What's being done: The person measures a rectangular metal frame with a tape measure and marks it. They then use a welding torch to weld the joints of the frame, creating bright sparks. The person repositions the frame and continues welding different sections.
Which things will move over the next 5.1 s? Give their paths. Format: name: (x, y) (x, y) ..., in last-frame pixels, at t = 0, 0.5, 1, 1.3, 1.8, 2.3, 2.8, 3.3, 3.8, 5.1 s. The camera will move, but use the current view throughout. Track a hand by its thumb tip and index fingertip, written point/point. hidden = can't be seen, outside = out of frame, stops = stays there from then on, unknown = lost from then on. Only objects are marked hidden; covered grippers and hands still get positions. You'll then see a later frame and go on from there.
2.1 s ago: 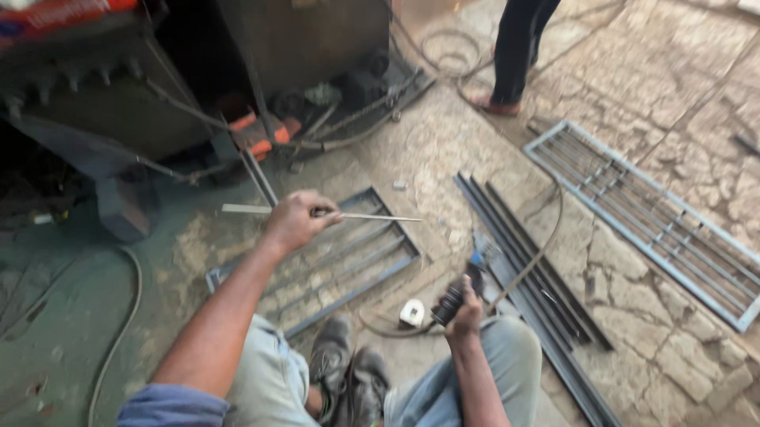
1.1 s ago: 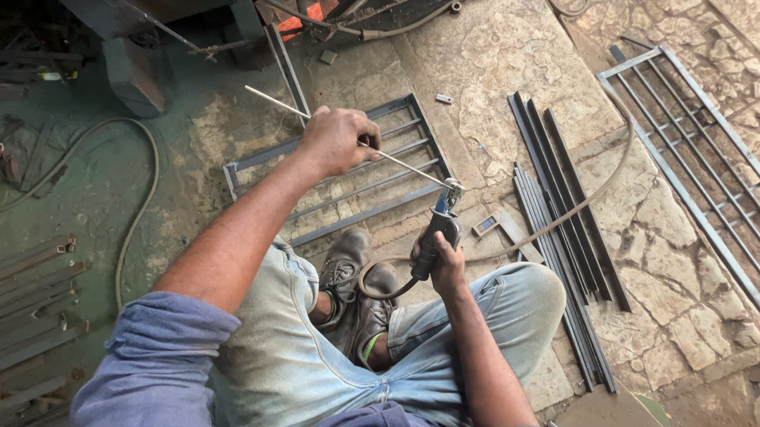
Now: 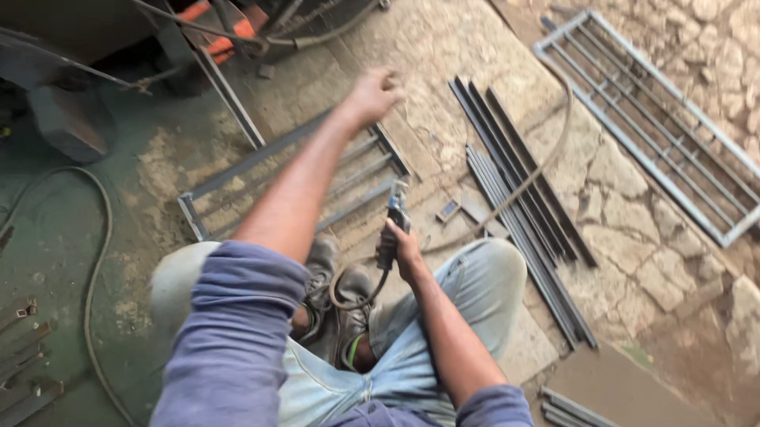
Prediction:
welding electrode holder: (393, 225) (382, 228) (388, 272) (359, 216) (400, 249) (452, 277) (424, 261) (413, 271) (411, 266) (384, 277)
welding rod: hidden (482, 413) (482, 413) (482, 413) (482, 413) (482, 413) (477, 398) (483, 341) (494, 231) (261, 231)
right hand: (389, 222)/(387, 233) (372, 225)/(371, 237) (379, 266)/(381, 277) (342, 222)/(363, 228) (408, 261)/(379, 245) (468, 405)/(482, 398) (468, 398)/(470, 396) (582, 290)/(585, 289) (469, 229)/(459, 218) (391, 280)/(374, 278)

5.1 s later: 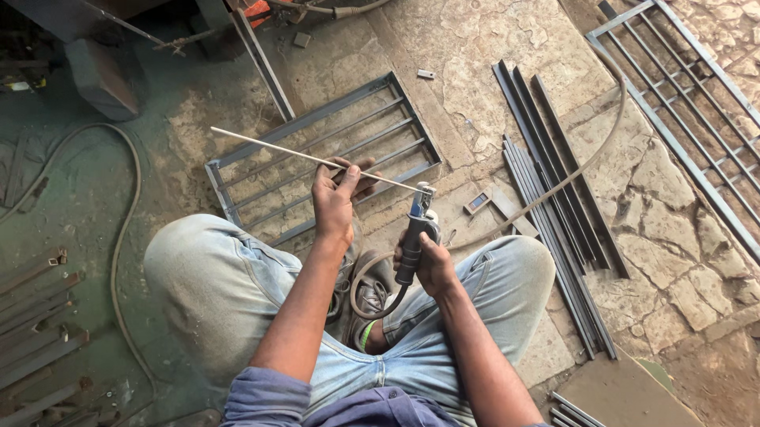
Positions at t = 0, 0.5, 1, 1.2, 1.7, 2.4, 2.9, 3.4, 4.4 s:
welding electrode holder: (416, 234) (417, 235) (420, 232) (422, 228) (418, 229) (433, 228) (444, 239) (454, 213) (444, 206)
welding rod: (318, 160) (316, 163) (310, 151) (312, 154) (315, 168) (451, 147) (433, 136) (427, 141) (425, 143)
left hand: (354, 168)/(349, 164) (354, 169)/(349, 166) (358, 165)/(353, 161) (358, 166)/(353, 163) (357, 177)/(354, 175) (354, 170)/(359, 165) (365, 141)/(370, 141) (325, 182)/(315, 169) (321, 186)/(312, 162)
right hand: (423, 235)/(405, 236) (425, 233)/(406, 237) (414, 233)/(408, 243) (414, 234)/(413, 247) (407, 240)/(412, 250) (463, 216)/(434, 210) (459, 227)/(444, 225) (432, 217)/(446, 212) (434, 198)/(441, 197)

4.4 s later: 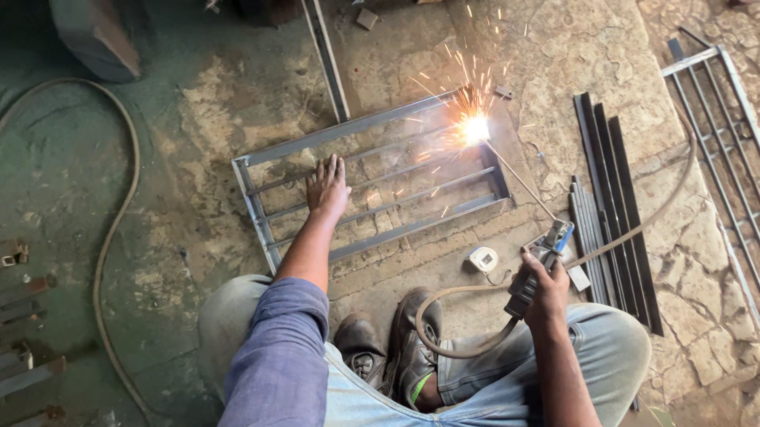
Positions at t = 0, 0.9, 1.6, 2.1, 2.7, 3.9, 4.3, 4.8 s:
welding electrode holder: (537, 268) (524, 254) (512, 245) (509, 236) (505, 236) (502, 237) (500, 237) (488, 248)
welding rod: (520, 181) (506, 183) (494, 168) (493, 163) (488, 164) (487, 168) (486, 168) (441, 160)
right hand: (526, 257)/(529, 253) (497, 266)/(521, 251) (489, 263)/(510, 248) (488, 251)/(509, 233) (489, 256)/(517, 224) (490, 260)/(514, 225) (488, 259)/(513, 223) (471, 264)/(480, 241)

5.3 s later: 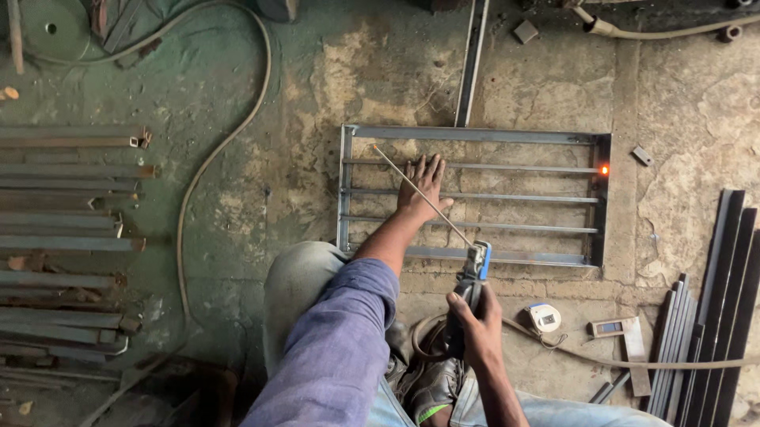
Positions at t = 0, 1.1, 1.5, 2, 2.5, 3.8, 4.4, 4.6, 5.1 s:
welding electrode holder: (468, 294) (439, 270) (438, 274) (439, 270) (440, 272) outside outside outside outside
welding rod: (423, 196) (395, 196) (391, 200) (393, 194) (393, 194) outside outside outside outside
left hand: (450, 202)/(441, 158) (448, 201)/(439, 156) (448, 200)/(439, 157) (448, 200)/(440, 157) (447, 202)/(441, 158) (475, 213)/(480, 166) (539, 288)/(550, 238) (537, 293)/(555, 252) (500, 300)/(511, 255)
right hand: (450, 295)/(460, 290) (420, 273)/(431, 270) (417, 280)/(429, 268) (420, 274)/(431, 272) (423, 271)/(431, 271) outside outside outside outside

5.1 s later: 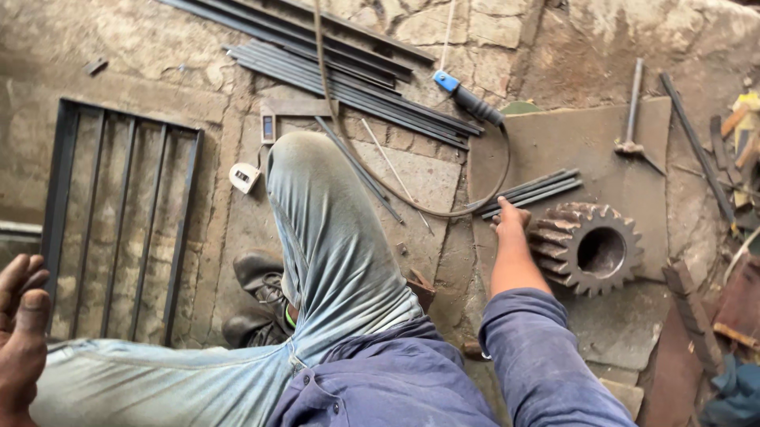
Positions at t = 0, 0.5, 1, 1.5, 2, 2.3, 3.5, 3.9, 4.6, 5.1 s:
short metal bar: (532, 193) (520, 211) (517, 204) (406, 70) (153, 96) (87, 184) outside (75, 270) (92, 219) (79, 227)
short metal bar: (537, 199) (522, 216) (519, 207) (405, 74) (143, 99) (74, 188) hidden (85, 210) (71, 202) (76, 210)
left hand: (40, 294)/(21, 265) outside outside outside outside outside outside (95, 263)/(87, 271) (121, 214)/(91, 223) (89, 229)/(91, 235)
right hand: (498, 194)/(505, 201) (483, 204)/(495, 213) (494, 195)/(501, 196) (395, 101)/(395, 86) (230, 129)/(211, 111) (190, 205)/(172, 191) unknown

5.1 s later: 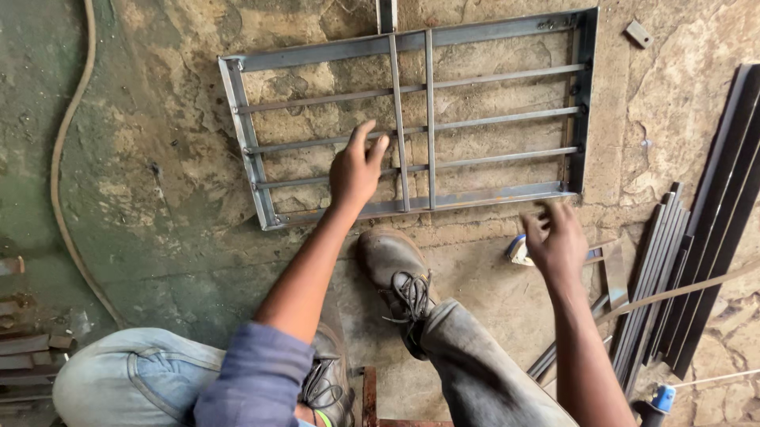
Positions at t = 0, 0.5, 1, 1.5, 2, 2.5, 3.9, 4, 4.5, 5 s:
short metal bar: (399, 122) (399, 122) (399, 122) (399, 122) (394, 147) stops
short metal bar: (430, 120) (430, 120) (430, 120) (430, 120) (430, 120) (430, 120) (430, 120) (430, 120) (433, 145) (432, 141)
white and blue tape measure: (520, 250) (479, 240) (449, 169) (523, 87) (487, 82) (486, 82) (435, 117) (402, 132) (292, 112) (328, 76)
left hand: (388, 140)/(372, 124) (427, 235)/(426, 215) (335, 167)/(330, 171) (382, 162)/(353, 146) (398, 168)/(385, 148) (394, 169)/(384, 146) (392, 130)/(399, 128) (387, 129)/(399, 128) (324, 111)/(317, 115) (356, 74)/(347, 76)
right hand: (519, 218)/(535, 201) (468, 248)/(472, 222) (436, 181)/(426, 164) (511, 101)/(484, 93) (483, 97)/(456, 83) (486, 98)/(457, 83) (429, 117)/(418, 104) (397, 147)/(401, 118) (418, 161)/(453, 120) (422, 158)/(445, 119)

